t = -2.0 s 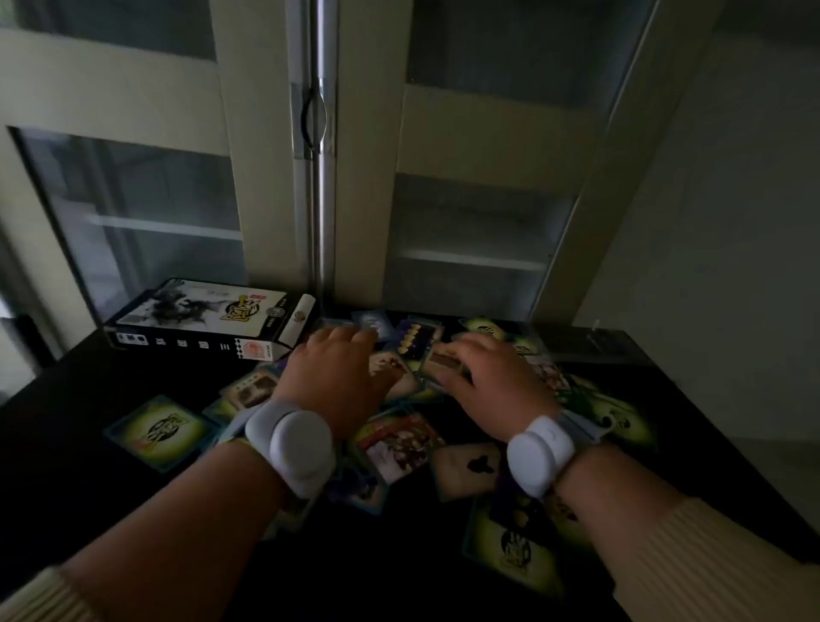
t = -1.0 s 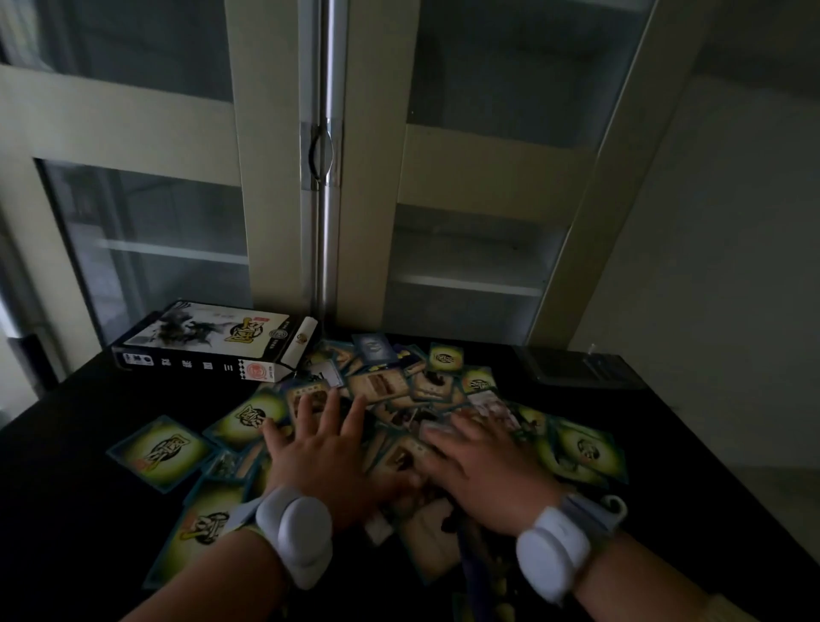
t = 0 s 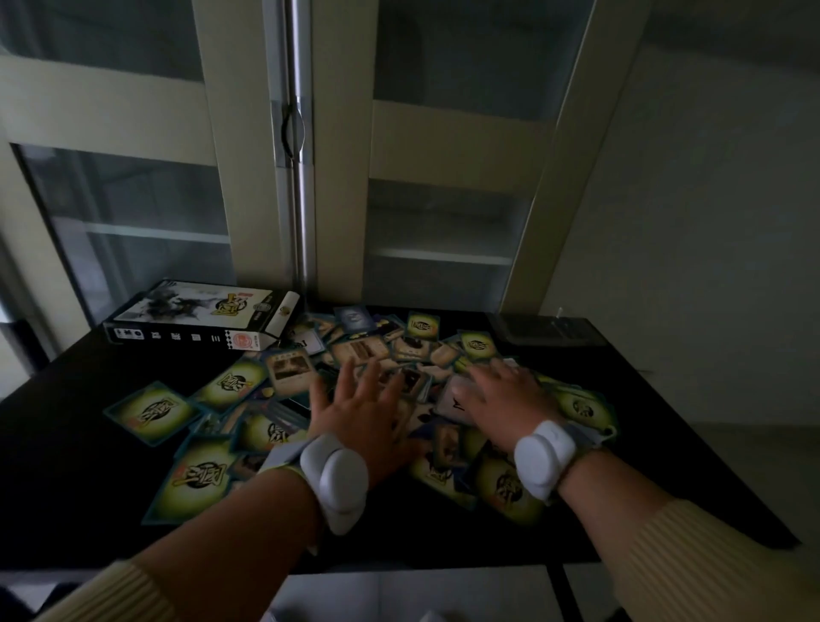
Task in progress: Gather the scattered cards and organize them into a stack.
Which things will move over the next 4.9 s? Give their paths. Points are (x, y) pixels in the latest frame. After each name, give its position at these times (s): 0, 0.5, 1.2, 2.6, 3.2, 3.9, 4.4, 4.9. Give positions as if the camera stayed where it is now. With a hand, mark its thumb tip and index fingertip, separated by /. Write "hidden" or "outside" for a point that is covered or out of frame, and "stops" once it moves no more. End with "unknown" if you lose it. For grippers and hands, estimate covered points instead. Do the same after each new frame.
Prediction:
clear plastic card tray: (547, 330) (547, 330) (547, 330) (547, 330) (547, 330) (548, 335) (491, 333) (441, 329)
pile of loose game cards: (397, 404) (368, 396) (334, 398) (331, 415) (332, 406) (324, 409) (323, 406) (337, 409)
left hand: (429, 436)/(399, 360) (406, 438)/(356, 352) (391, 406)/(337, 336) (450, 514)/(406, 389) (420, 459)/(378, 367) (441, 547)/(432, 413) (446, 501)/(425, 399) (374, 416)/(340, 358)
right hand: (450, 388)/(465, 365) (397, 356)/(413, 333) (353, 319)/(350, 302) (434, 358)/(438, 351) (474, 355)/(480, 326) (520, 356)/(525, 338) (484, 363)/(475, 336) (458, 369)/(450, 354)

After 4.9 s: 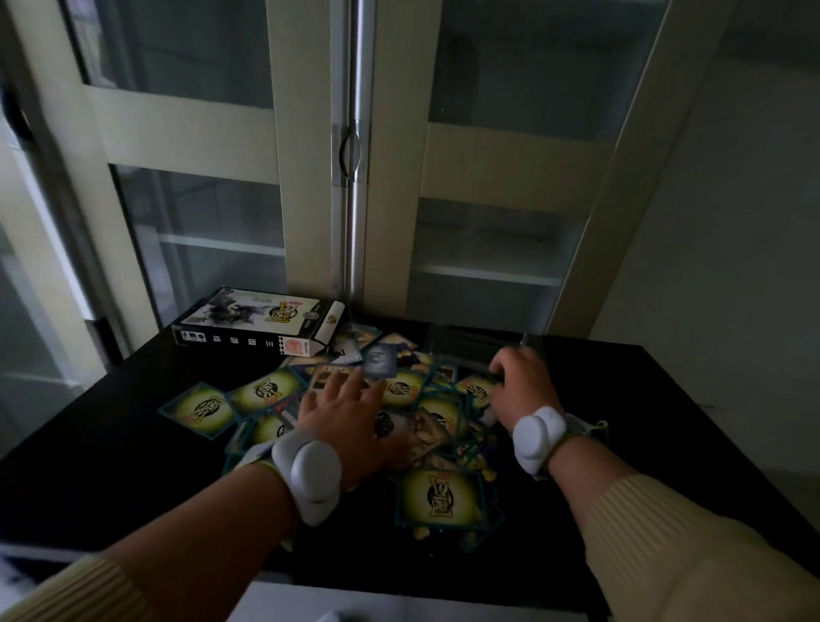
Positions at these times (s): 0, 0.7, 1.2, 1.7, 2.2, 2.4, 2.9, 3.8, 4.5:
clear plastic card tray: (484, 349) (466, 335) (478, 342) stops
pile of loose game cards: (378, 423) (371, 418) (356, 417) (358, 423) (389, 417) (386, 420) (389, 421) (373, 415) (366, 417)
left hand: (414, 434)/(383, 372) (391, 418)/(359, 361) (373, 421)/(333, 358) (371, 431)/(332, 361) (416, 423)/(368, 377) (429, 465)/(374, 374) (461, 487)/(415, 388) (469, 473)/(423, 380) (468, 472)/(411, 366)
right hand: (501, 391)/(493, 375) (469, 374)/(470, 361) (373, 348)/(370, 336) (358, 367)/(354, 360) (404, 437)/(438, 393) (466, 421)/(501, 388) (495, 413)/(528, 388) (439, 401)/(448, 399) (426, 407)/(435, 393)

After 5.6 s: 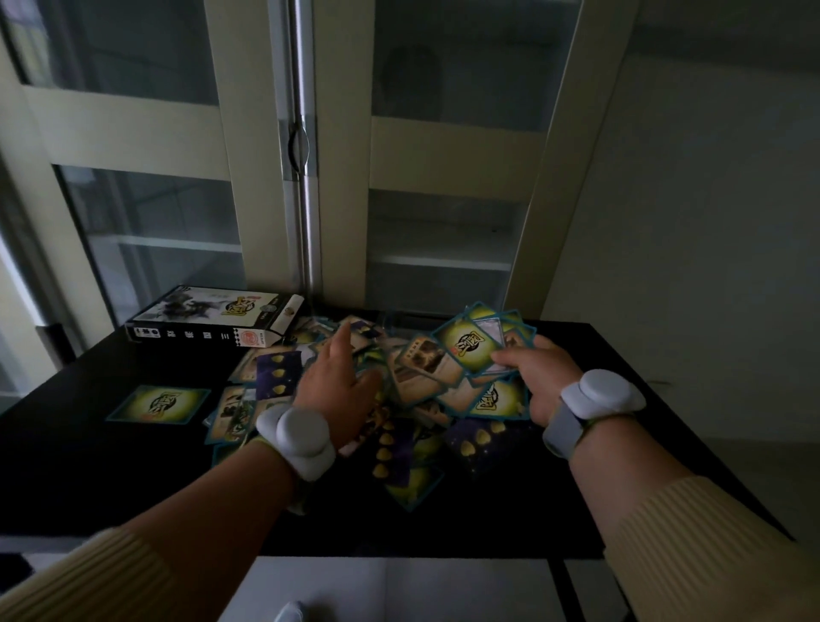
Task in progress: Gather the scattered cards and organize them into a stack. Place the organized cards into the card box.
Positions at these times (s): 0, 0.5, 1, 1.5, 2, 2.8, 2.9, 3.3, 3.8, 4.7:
card stack with green-yellow top card: (471, 357) (470, 348) (468, 314) (467, 356) (460, 362) (450, 351) (450, 351) (450, 354) (442, 349) (434, 366)
left hand: (378, 364)/(349, 315) (444, 372)/(424, 325) (439, 324)/(426, 267) (447, 383)/(434, 337) (455, 373)/(436, 323) (449, 367)/(443, 318) (449, 367)/(445, 315) (446, 367)/(449, 321) (444, 356)/(426, 309) (407, 319)/(411, 322)
right hand: (489, 356)/(498, 338) (482, 358)/(493, 337) (477, 338)/(484, 315) (469, 379)/(475, 353) (465, 376)/(466, 352) (476, 331)/(462, 326) (475, 324)/(458, 327) (471, 333)/(456, 329) (452, 323)/(447, 340) (446, 333)/(436, 341)

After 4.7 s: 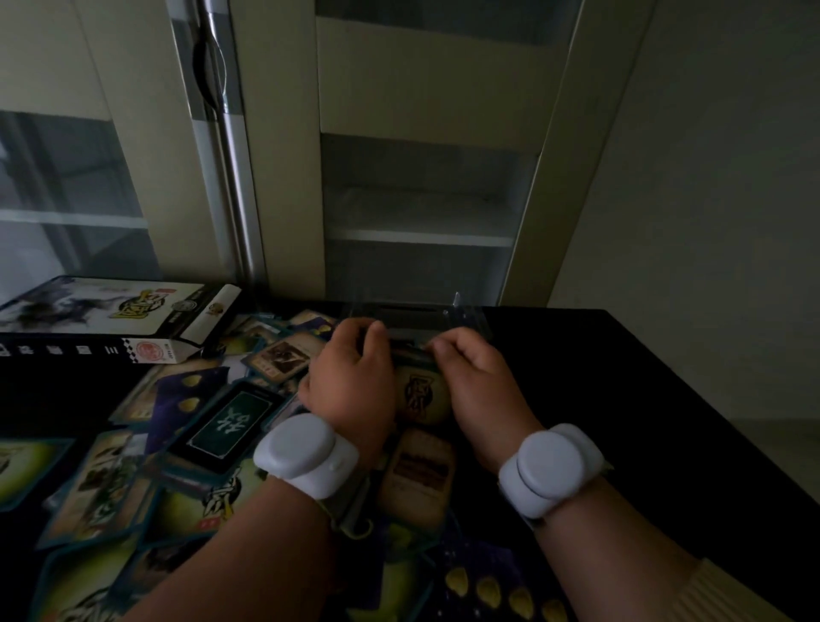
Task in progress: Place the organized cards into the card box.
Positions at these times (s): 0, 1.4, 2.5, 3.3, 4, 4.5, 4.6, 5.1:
pile of loose game cards: (237, 449) (237, 449) (237, 449) (237, 449) (237, 449) (299, 419) stops
card stack with green-yellow top card: (418, 385) (424, 370) (401, 299) (389, 319) stops
left hand: (377, 318)/(384, 322) (409, 366)/(411, 335) (341, 321)/(363, 310) (344, 318)/(363, 310) (346, 311)/(318, 280) (354, 470)/(289, 369) (354, 471)/(288, 366) (354, 447)/(284, 369)
right hand: (434, 337)/(420, 349) (430, 368)/(436, 353) (430, 287)/(414, 281) (416, 309)/(419, 324) (431, 331)/(423, 339) (334, 389)/(339, 386) (365, 373)/(368, 366) (367, 442)/(398, 350)

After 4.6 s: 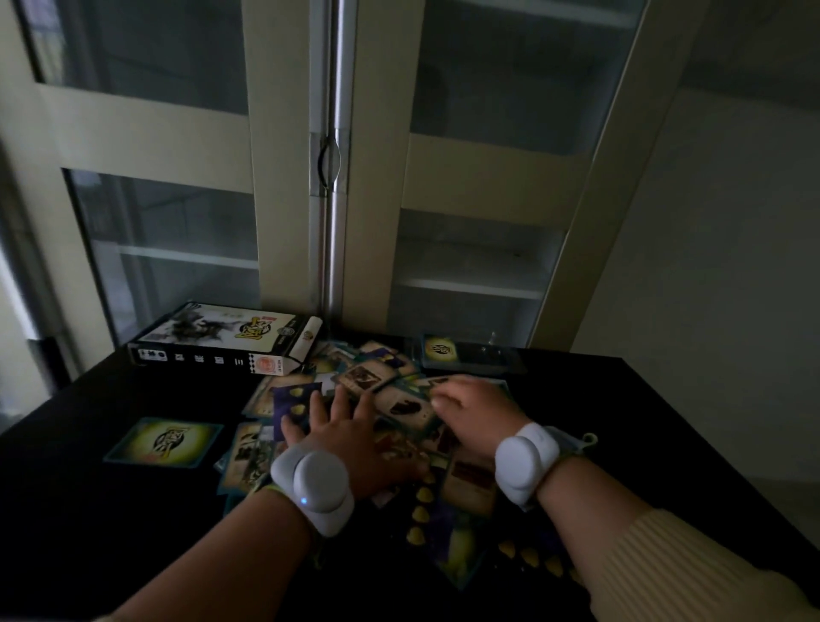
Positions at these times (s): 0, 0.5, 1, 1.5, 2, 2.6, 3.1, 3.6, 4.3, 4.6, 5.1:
pile of loose game cards: (372, 430) (372, 431) (367, 432) (355, 430) (311, 440) (310, 440) (303, 439) (305, 425) stops
card stack with dark green and red cards: hidden hidden hidden hidden (408, 400) (402, 394) (397, 386) (412, 367) (440, 331) (432, 339) (438, 346)
left hand: (425, 465)/(368, 383) (425, 447)/(365, 386) (403, 431)/(363, 378) (435, 471)/(383, 380) (442, 453)/(387, 355) (435, 431)/(373, 349) (431, 422)/(371, 340) (438, 400)/(367, 330) (429, 372)/(353, 311) (428, 360)/(382, 313) (425, 360)/(424, 332)
right hand: (430, 394)/(427, 389) (434, 445)/(453, 378) (416, 446)/(454, 359) (414, 400)/(428, 376) (403, 406)/(416, 379) (422, 401)/(424, 395) (387, 409)/(395, 384) (421, 365)/(428, 366) (463, 322)/(462, 329) (446, 343)/(448, 333) (438, 368)/(443, 342)

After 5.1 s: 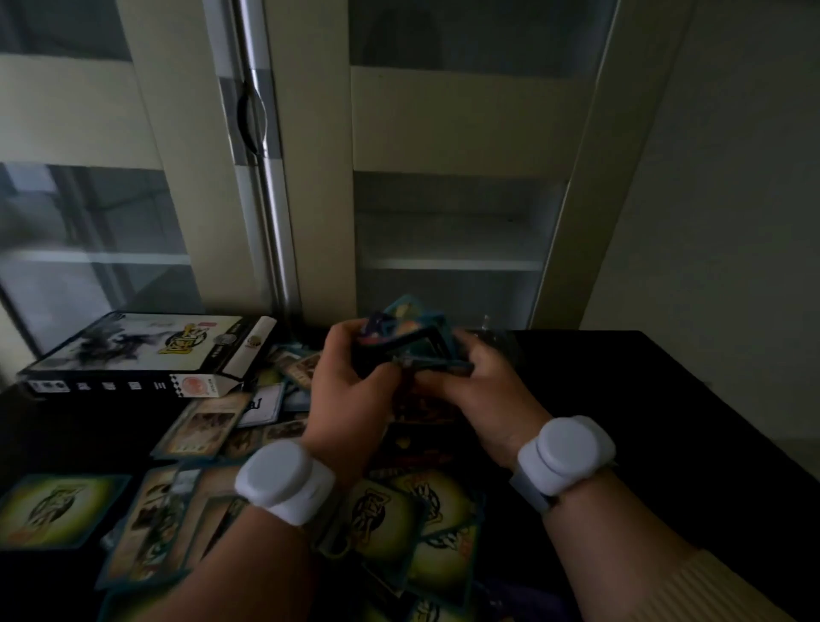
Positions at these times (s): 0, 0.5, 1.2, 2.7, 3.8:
card stack with dark green and red cards: (407, 346) (421, 378) (426, 380) (429, 385) (446, 380)
left hand: (394, 364)/(387, 330) (419, 395)/(425, 356) (416, 400)/(428, 369) (414, 402)/(415, 341) (418, 401)/(420, 345)
right hand: (410, 374)/(414, 340) (438, 332)/(420, 356) (446, 333)/(429, 366) (464, 345)/(462, 373) (484, 344)/(466, 352)

